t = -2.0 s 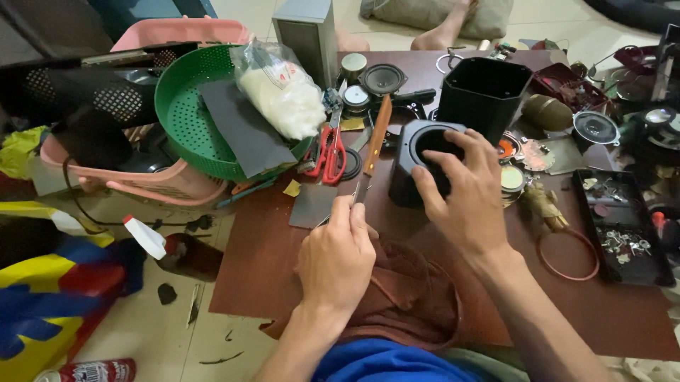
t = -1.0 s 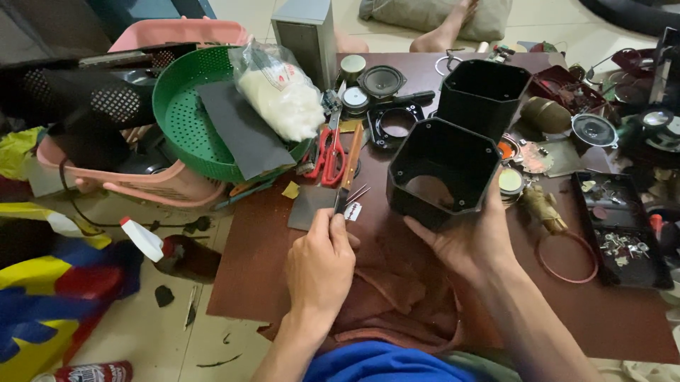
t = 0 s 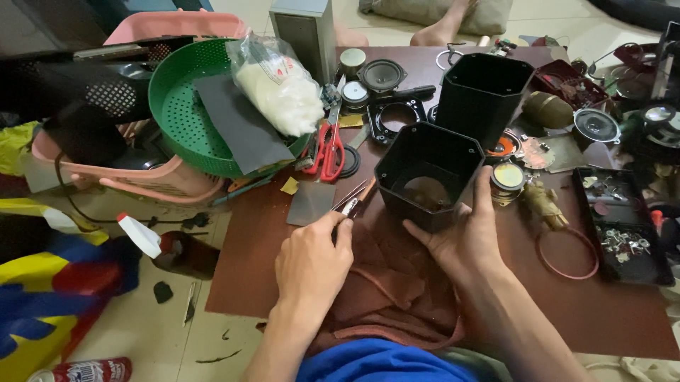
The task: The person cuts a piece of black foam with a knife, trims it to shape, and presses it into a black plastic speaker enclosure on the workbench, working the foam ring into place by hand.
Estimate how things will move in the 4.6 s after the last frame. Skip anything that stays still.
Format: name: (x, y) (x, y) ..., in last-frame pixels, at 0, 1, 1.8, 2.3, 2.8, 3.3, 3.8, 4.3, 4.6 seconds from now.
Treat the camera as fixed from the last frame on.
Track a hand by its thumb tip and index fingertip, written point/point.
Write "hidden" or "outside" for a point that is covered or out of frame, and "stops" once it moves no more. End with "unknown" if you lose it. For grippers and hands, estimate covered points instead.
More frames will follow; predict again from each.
black plastic speaker enclosure: (428, 174) (386, 151) (378, 113) (386, 111) stops
black plastic speaker enclosure: (483, 93) (480, 98) (483, 141) (436, 174) (460, 175) (449, 181) (449, 182) (447, 182) (441, 182)
left hand: (348, 223)/(343, 220) (355, 183)/(334, 154) (359, 139)/(332, 121) (384, 162)/(396, 165) (412, 183)/(405, 167) (402, 182)/(409, 189) (407, 188)/(406, 189) (424, 198)/(404, 190) (442, 210)/(402, 191)
right hand: (492, 169)/(424, 178) (475, 126)/(508, 90) (507, 181)/(469, 166) (460, 208)/(415, 191) (465, 214)/(468, 195) (437, 231)/(463, 211) (434, 231)/(464, 208) (445, 178)/(450, 163) (450, 175)/(454, 178)

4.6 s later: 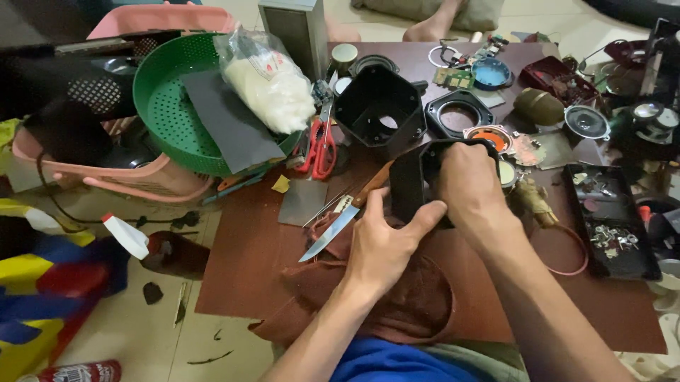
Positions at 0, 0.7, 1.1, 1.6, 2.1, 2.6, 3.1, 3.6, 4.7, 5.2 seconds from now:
wooden-handled knife: (352, 207) (352, 207) (352, 207) (352, 207) (366, 206) (353, 177) (326, 187) (298, 157) (302, 171) (348, 153)
black plastic speaker enclosure: (438, 180) (439, 183) (438, 180) (451, 184) (452, 187) (446, 194) (438, 195) (433, 200) stops
left hand: (440, 209)/(399, 189) (449, 221)/(394, 173) (441, 232)/(392, 158) (438, 259)/(440, 192) (350, 211)/(344, 203) (355, 196)/(340, 185) (362, 172)/(360, 174) (322, 149)/(330, 158) (325, 162)/(326, 166) (381, 169)/(377, 164)
right hand: (447, 172)/(450, 175) (443, 176)/(442, 178) (487, 209)/(461, 203) (453, 234)/(494, 147) (443, 220)/(500, 147) (426, 231)/(485, 169) (415, 237)/(487, 162) (416, 241)/(471, 164) (410, 243)/(476, 167) (404, 240)/(469, 166)

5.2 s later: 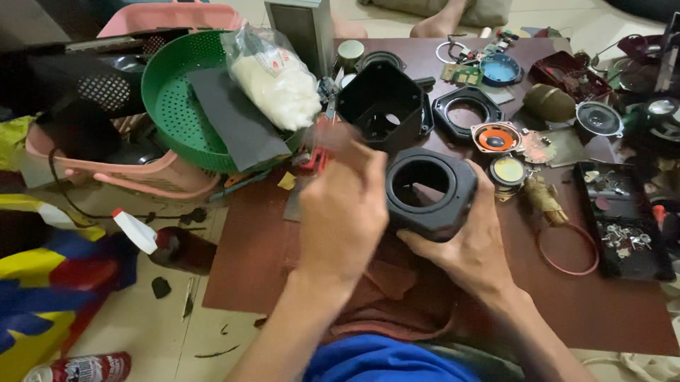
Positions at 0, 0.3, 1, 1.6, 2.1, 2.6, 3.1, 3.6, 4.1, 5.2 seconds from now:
wooden-handled knife: (342, 146) (303, 136) (302, 166) (306, 173) (296, 167) (301, 175) (322, 183) (337, 260) (305, 192) (297, 175)
left hand: (380, 164)/(376, 159) (340, 138)/(338, 142) (344, 157)/(341, 166) (351, 168)/(342, 175) (329, 159)/(331, 164) (337, 164)/(337, 168) (380, 179)/(373, 183) (379, 202)/(375, 197) (346, 177)/(361, 183) (344, 167)/(358, 175)
right hand: (405, 236)/(470, 161) (406, 236)/(472, 164) (408, 237)/(475, 170) (396, 232)/(477, 172) (400, 228)/(487, 180) (402, 228)/(486, 181) (398, 229)/(488, 185) (398, 226)/(481, 186) (404, 226)/(475, 173) (401, 221)/(483, 176)

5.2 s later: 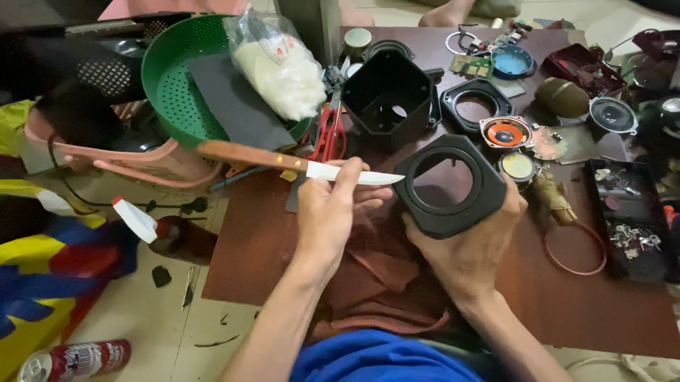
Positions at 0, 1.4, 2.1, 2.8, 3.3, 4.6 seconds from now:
wooden-handled knife: (306, 167) (316, 177) (317, 140) (317, 160) (400, 148) (376, 131)
left hand: (354, 159)/(368, 168) (356, 160)/(373, 168) (373, 144)/(380, 156) (373, 154)/(381, 172) (406, 165)/(389, 157) (401, 158)/(399, 155)

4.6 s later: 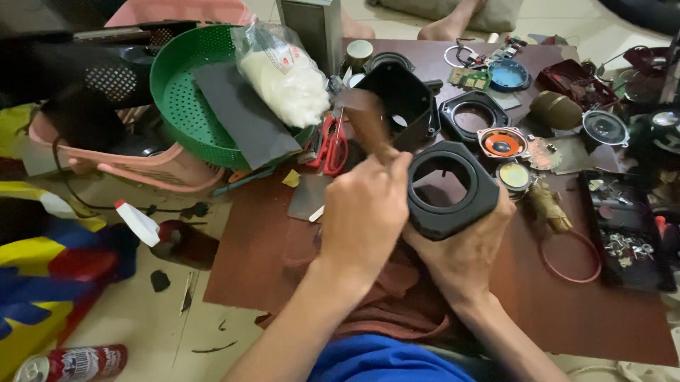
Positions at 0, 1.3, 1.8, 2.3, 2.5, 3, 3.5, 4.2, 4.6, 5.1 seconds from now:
wooden-handled knife: (377, 140) (312, 164) (375, 108) (320, 173) (318, 163) (333, 198) (343, 200) (339, 159) (335, 194) (350, 174)
black plastic speaker enclosure: (448, 190) (446, 189) (448, 189) (443, 189) (442, 189) (447, 187) (445, 184) (433, 191) (438, 192) (451, 189)
left hand: (402, 166)/(399, 163) (371, 155)/(380, 170) (402, 146)/(406, 151) (357, 159)/(369, 169) (364, 156)/(376, 167) (370, 182)/(380, 187) (392, 187)/(398, 196) (384, 167)/(384, 182) (381, 179)/(383, 188) (385, 168)/(368, 148)
right hand: (401, 218)/(484, 176) (407, 218)/(489, 176) (405, 219)/(487, 178) (407, 220)/(486, 175) (406, 219)/(487, 176) (406, 216)/(491, 175) (413, 216)/(487, 177) (426, 236)/(455, 150) (407, 225)/(480, 168) (410, 222)/(509, 167)

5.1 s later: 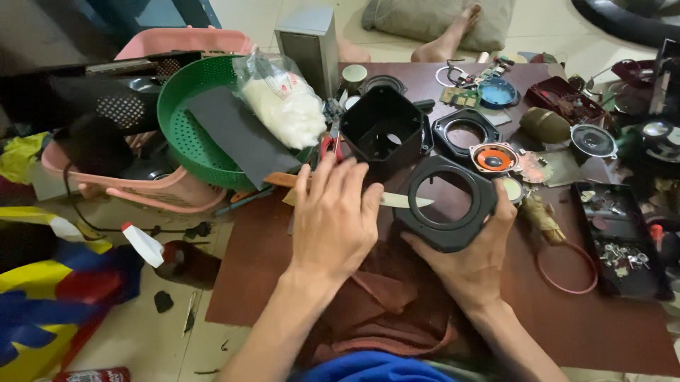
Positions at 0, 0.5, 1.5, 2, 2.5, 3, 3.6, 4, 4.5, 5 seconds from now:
wooden-handled knife: (345, 192) (394, 217) (413, 219) (410, 222) (393, 218) stops
left hand: (378, 185)/(362, 167) (399, 212)/(384, 225) (419, 217)/(401, 229) (428, 215)/(411, 232) (417, 204)/(395, 226) stops
right hand: (408, 236)/(499, 181) (417, 226)/(510, 178) (420, 229)/(510, 180) (421, 227)/(511, 182) (417, 243)/(499, 181) stops

